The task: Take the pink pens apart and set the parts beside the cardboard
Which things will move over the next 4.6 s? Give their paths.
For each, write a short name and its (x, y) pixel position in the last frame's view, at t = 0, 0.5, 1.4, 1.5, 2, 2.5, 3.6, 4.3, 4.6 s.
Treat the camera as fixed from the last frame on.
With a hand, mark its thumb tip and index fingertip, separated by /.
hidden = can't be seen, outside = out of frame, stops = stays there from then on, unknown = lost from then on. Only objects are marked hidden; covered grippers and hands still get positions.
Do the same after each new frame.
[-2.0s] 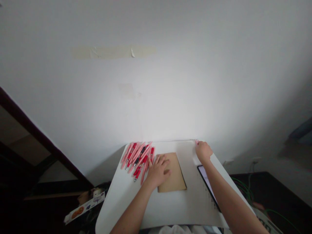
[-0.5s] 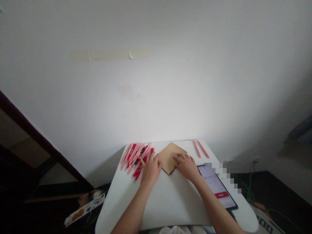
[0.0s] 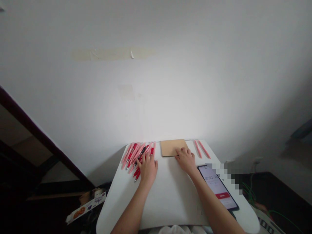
pink pen: (154, 148) (154, 148) (154, 148) (155, 149) (156, 151) (166, 154) (166, 161) stops
left hand: (155, 161)/(154, 155) (152, 159)/(151, 155) (153, 159)/(152, 155) (153, 159)/(153, 155) (153, 157)/(154, 158) (159, 158)/(159, 161) (163, 162)/(163, 161) (159, 162)/(163, 164) (159, 163)/(163, 165)
right hand: (176, 156)/(176, 150) (177, 154)/(176, 149) (177, 162)/(172, 160) (178, 163)/(173, 161) (179, 162)/(174, 161) (179, 160)/(177, 153) (176, 161)/(174, 159) (174, 163)/(172, 163) (175, 163)/(173, 163)

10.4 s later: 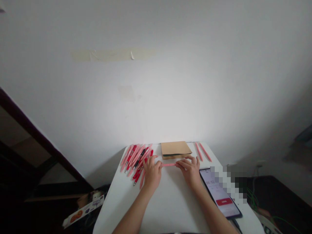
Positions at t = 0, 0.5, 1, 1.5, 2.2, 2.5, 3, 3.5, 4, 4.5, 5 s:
left hand: (160, 164)/(162, 166) (162, 164)/(163, 164) (161, 165)/(162, 164) (163, 165)/(163, 160) (163, 165)/(164, 161) (162, 165)/(164, 163) (163, 166)/(164, 159) (162, 164)/(163, 164) (160, 163)/(161, 164) (158, 162)/(159, 163) (156, 163)/(158, 164)
right hand: (177, 163)/(176, 163) (178, 163)/(176, 163) (178, 162)/(176, 162) (179, 162)/(176, 162) (178, 163)/(176, 162) (178, 163)/(176, 162) (178, 162)/(176, 162) (178, 162)/(177, 162) (179, 161)/(177, 162) (181, 160)/(180, 160) (182, 160)/(181, 159)

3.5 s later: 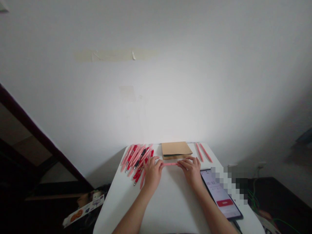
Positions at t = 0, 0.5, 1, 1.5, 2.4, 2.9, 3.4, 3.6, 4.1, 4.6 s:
pink pen: (166, 164) (165, 163) (162, 162) (161, 163) (161, 165) (158, 163) (157, 164) (157, 164) (157, 162) hidden
pink pen barrel half: hidden hidden (178, 160) (179, 159) (178, 160) (178, 161) (178, 161) (178, 160) (175, 165) (173, 170)
white pen refill: hidden hidden (170, 161) (170, 161) (169, 161) (162, 157) (157, 157) stops
left hand: (163, 164)/(163, 164) (160, 163)/(162, 164) (158, 162)/(159, 163) (157, 163)/(158, 164) (158, 167)/(157, 165) (157, 166)/(155, 165) (157, 166)/(155, 165) (157, 166)/(155, 165) (163, 167)/(164, 167) (167, 171)/(169, 171)
right hand: (179, 163)/(177, 163) (180, 162)/(178, 162) (182, 160)/(180, 160) (183, 160)/(181, 160) (181, 161)/(180, 160) (181, 161)/(180, 160) (181, 161)/(180, 161) (181, 162)/(180, 161) (177, 165)/(176, 164) (175, 169)/(173, 168)

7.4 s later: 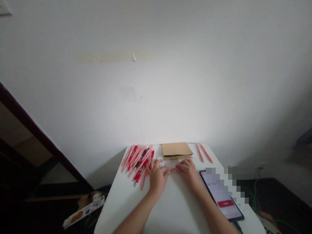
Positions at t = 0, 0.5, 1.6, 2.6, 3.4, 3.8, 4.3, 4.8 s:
left hand: (168, 172)/(169, 169) (168, 171)/(169, 171) (169, 172)/(170, 171) (166, 170)/(168, 171) (167, 170)/(167, 170) (166, 169)/(168, 169) (163, 166)/(164, 166) (159, 166)/(160, 164)

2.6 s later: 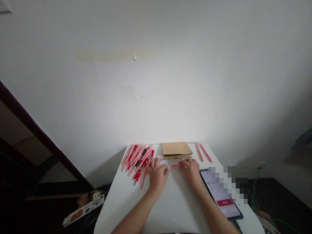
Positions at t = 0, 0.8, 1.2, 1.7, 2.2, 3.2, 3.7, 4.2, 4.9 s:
pink pen: hidden hidden hidden hidden (158, 162) (158, 163) (158, 162) (162, 161) (166, 167)
white pen refill: (157, 155) (157, 155) (157, 155) (157, 155) (157, 155) (158, 156) (160, 154) (167, 154) (174, 165)
left hand: (166, 169)/(168, 170) (167, 169)/(167, 170) (166, 169)/(168, 168) (163, 165)/(163, 165) (158, 165)/(159, 163) (158, 163)/(157, 166) (156, 163)/(157, 166) (160, 162)/(159, 163) (165, 166)/(165, 167)

